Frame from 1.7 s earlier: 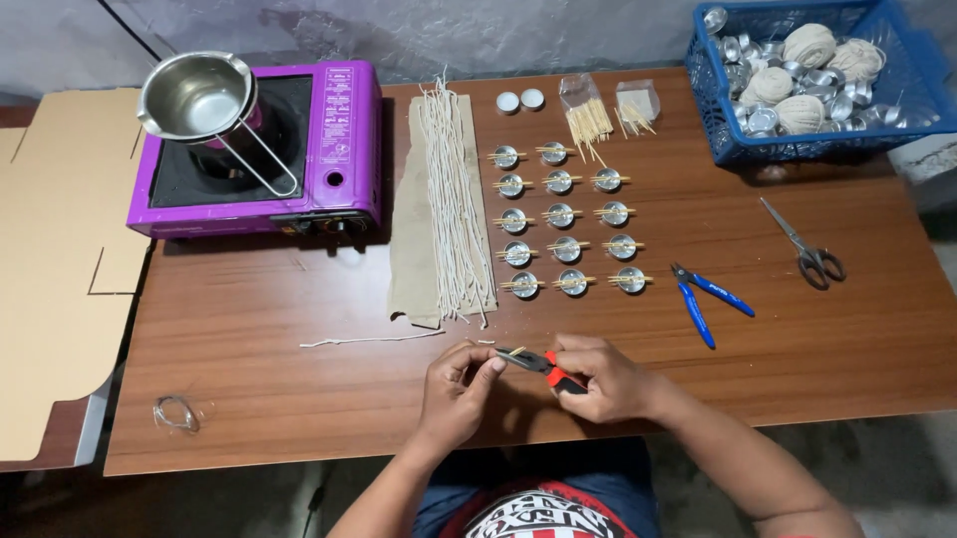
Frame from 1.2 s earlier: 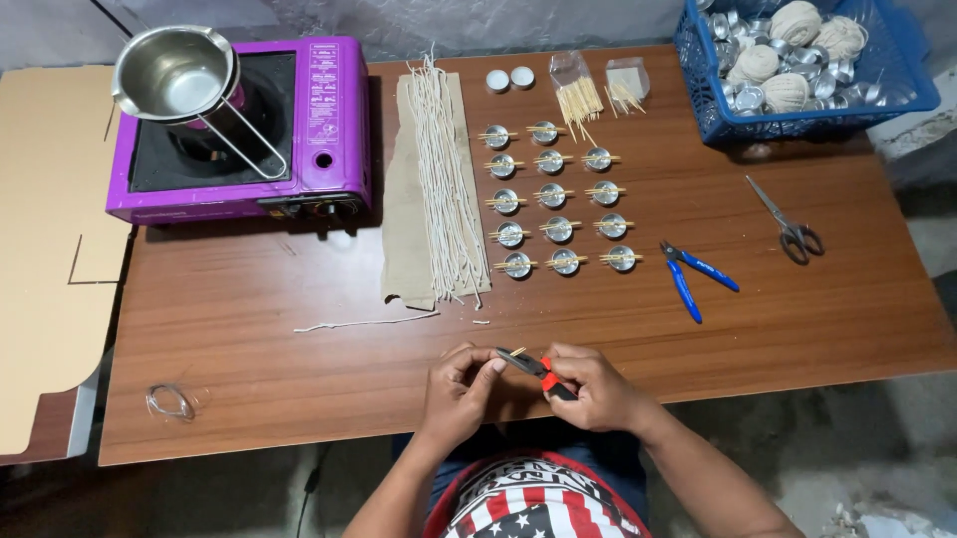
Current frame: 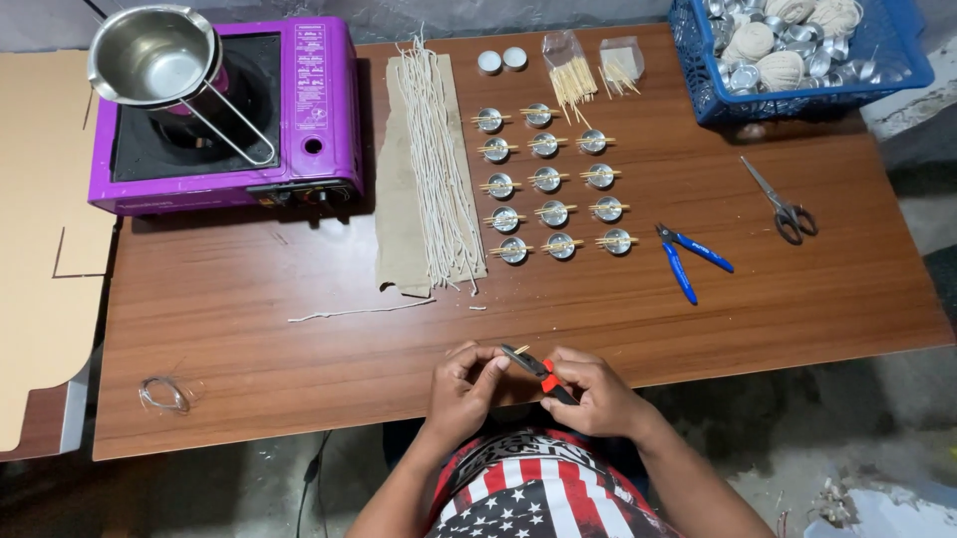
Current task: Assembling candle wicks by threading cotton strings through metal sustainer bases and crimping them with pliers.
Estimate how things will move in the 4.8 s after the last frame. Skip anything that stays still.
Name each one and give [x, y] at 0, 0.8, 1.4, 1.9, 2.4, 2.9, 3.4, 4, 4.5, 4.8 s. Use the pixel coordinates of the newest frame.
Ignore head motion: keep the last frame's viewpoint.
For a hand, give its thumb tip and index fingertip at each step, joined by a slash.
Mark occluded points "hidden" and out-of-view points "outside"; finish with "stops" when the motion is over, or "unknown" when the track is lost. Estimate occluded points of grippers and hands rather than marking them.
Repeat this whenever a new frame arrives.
red and black needle-nose pliers: [543, 372] [553, 381] [569, 401] [568, 392] [563, 375] [580, 336] [672, 174] stops
wooden toothpick wick holder: [516, 351] [525, 362] [537, 395] [536, 390] [533, 380] [519, 345] [478, 320] [476, 314] [503, 329] [503, 315]
left hand: [504, 358]/[508, 360] [516, 367]/[517, 365] [532, 398]/[535, 395] [532, 396]/[534, 391] [529, 387]/[531, 384] [510, 356]/[513, 349] [466, 330]/[472, 320] [462, 326]/[455, 311] [491, 337]/[485, 318] [473, 320]/[472, 310]
right hand: [546, 401]/[570, 397] [552, 409]/[584, 406] [570, 422]/[590, 417] [573, 411]/[591, 408] [566, 400]/[581, 396] [586, 368]/[609, 358] [663, 200]/[683, 201] [662, 202]/[677, 192] [515, 327]/[509, 321] [519, 316]/[516, 312]

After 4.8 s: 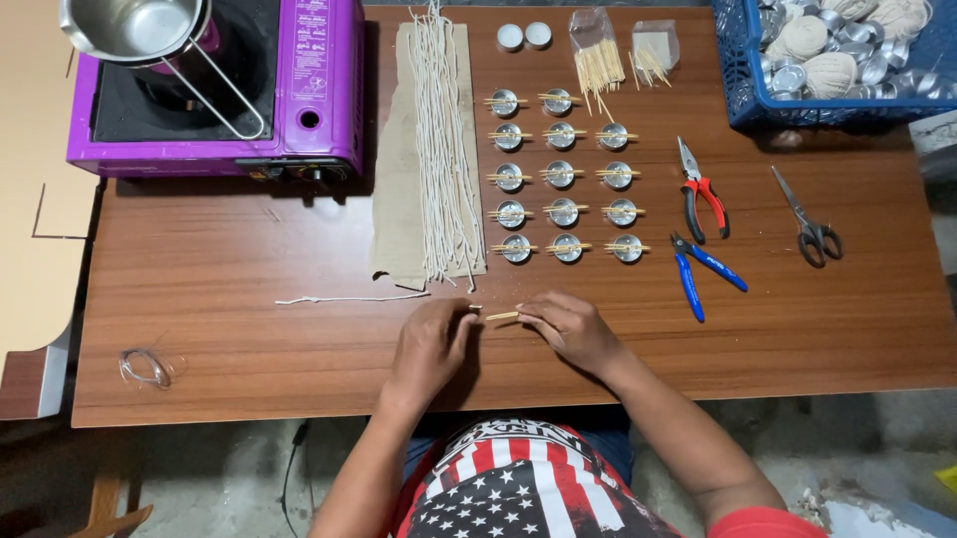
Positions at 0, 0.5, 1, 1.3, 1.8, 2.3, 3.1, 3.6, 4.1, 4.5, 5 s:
short white wick piece: [476, 306] [478, 309] [487, 304] [491, 307] [494, 310] [502, 315] [507, 326] stops
left hand: [472, 316]/[472, 306] [467, 313]/[465, 312] [481, 312]/[467, 296] [486, 315]/[466, 299] [490, 316]/[466, 307] [499, 322]/[466, 319] [506, 333]/[480, 325] [504, 336]/[484, 329] [501, 328]/[495, 315] [500, 322]/[500, 318] [495, 326]/[494, 325]

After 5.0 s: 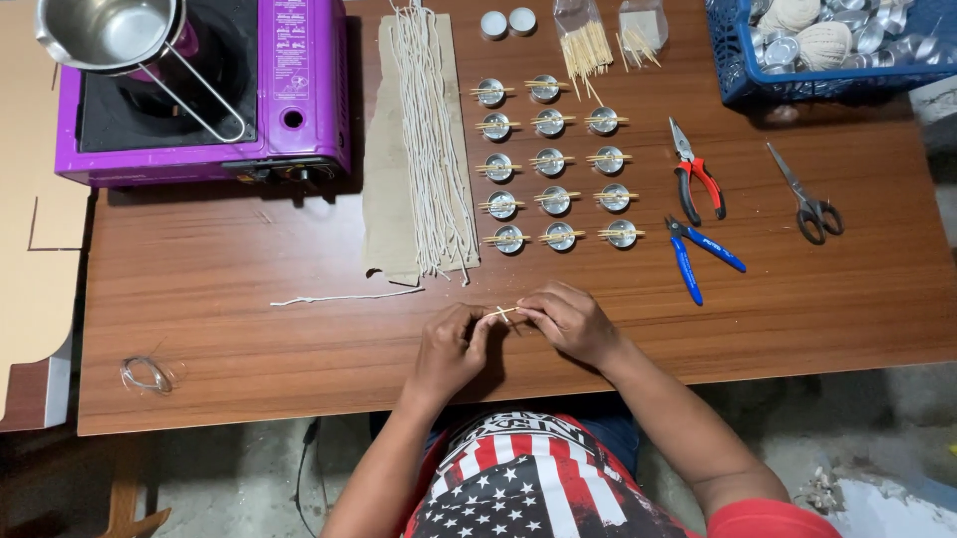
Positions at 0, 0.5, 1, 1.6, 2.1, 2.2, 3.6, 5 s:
right hand: [520, 308]/[516, 306] [517, 312]/[515, 314] [520, 309]/[517, 310] [519, 309]/[514, 309] [520, 308]/[517, 308] [521, 306]/[518, 307] [539, 291]/[543, 273] [529, 300]/[525, 293]

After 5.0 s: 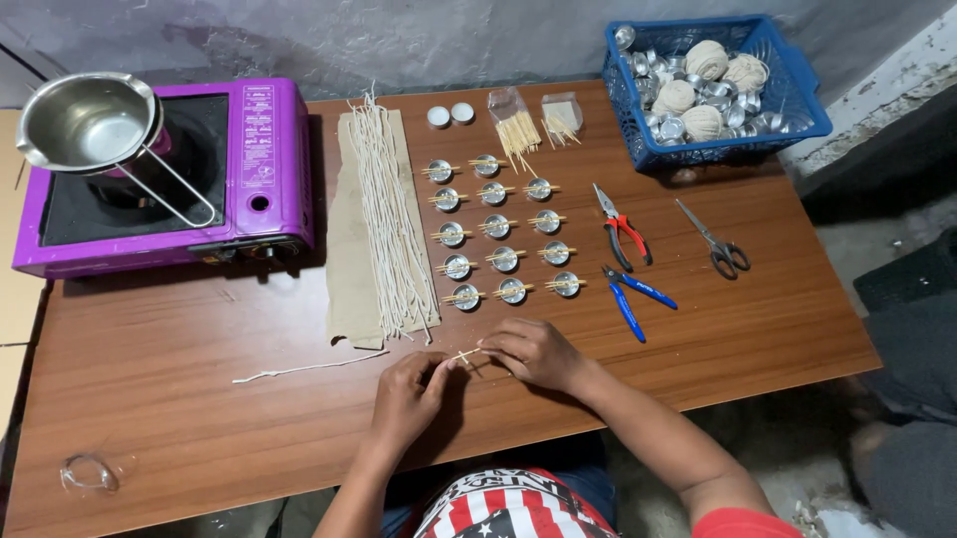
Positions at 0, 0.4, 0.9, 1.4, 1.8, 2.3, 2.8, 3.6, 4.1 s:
wooden toothpick wick holder: [467, 354] [469, 359] [465, 355] [464, 345] [466, 344] [462, 344] [462, 347] [458, 347] [447, 341]
short white wick piece: [464, 357] [466, 360] [459, 357] [458, 350] [460, 348] [456, 348] [457, 352] [453, 351] [441, 344]
aluminium tealight cup: hidden hidden hidden hidden hidden [665, 86] [678, 116] [634, 167] [549, 262]
left hand: [451, 364]/[450, 362] [452, 366]/[449, 358] [448, 364]/[447, 358] [448, 355]/[446, 352] [447, 354]/[447, 349] [445, 355]/[444, 349] [445, 360]/[445, 355] [441, 356]/[441, 355] [429, 352]/[432, 350]
right hand: [486, 352]/[482, 346] [486, 355]/[486, 357] [528, 298]/[523, 296] [655, 103]/[650, 103] [657, 100]/[648, 100] [661, 87]/[666, 84] [668, 128]/[680, 132] [632, 186]/[637, 150] [548, 279]/[540, 243]

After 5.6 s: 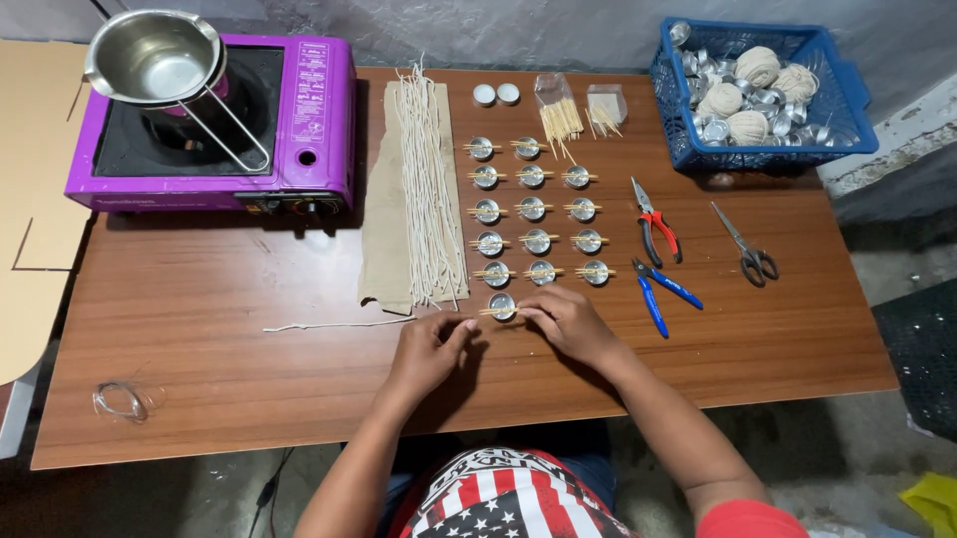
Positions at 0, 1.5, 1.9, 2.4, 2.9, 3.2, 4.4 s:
left hand: [473, 326]/[475, 323] [393, 328]/[393, 325] [399, 333]/[397, 330] [404, 335]/[407, 331] [404, 335]/[405, 330] stops
right hand: [519, 310]/[517, 309] [624, 269]/[617, 262] [738, 270]/[732, 265] [789, 258]/[783, 252] [777, 285]/[774, 292] [773, 280]/[775, 289] [784, 251]/[778, 247]

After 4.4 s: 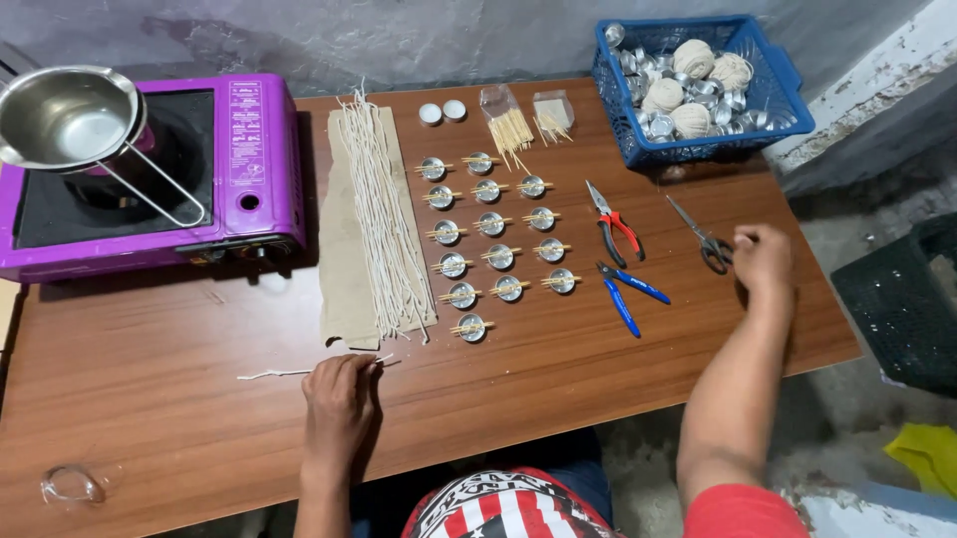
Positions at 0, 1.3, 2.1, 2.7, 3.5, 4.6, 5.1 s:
black-handled scissors: [704, 239] [749, 250] [542, 360] [455, 405] [444, 403] [445, 403] [515, 369]
long white cotton string: [314, 369] [312, 374] [332, 373] [346, 397] [344, 403] [338, 402] [304, 365]
left hand: [373, 369]/[372, 360] [374, 369]/[375, 367] [395, 360]/[392, 358] [403, 377]/[404, 373] [400, 383]/[401, 377] [405, 383]/[408, 379] [365, 368]/[369, 367]
right hand: [741, 237]/[735, 233] [752, 274]/[762, 255] [540, 386]/[529, 351] [452, 429]/[448, 414] [439, 424]/[434, 408] [441, 425]/[439, 412] [510, 398]/[497, 349]

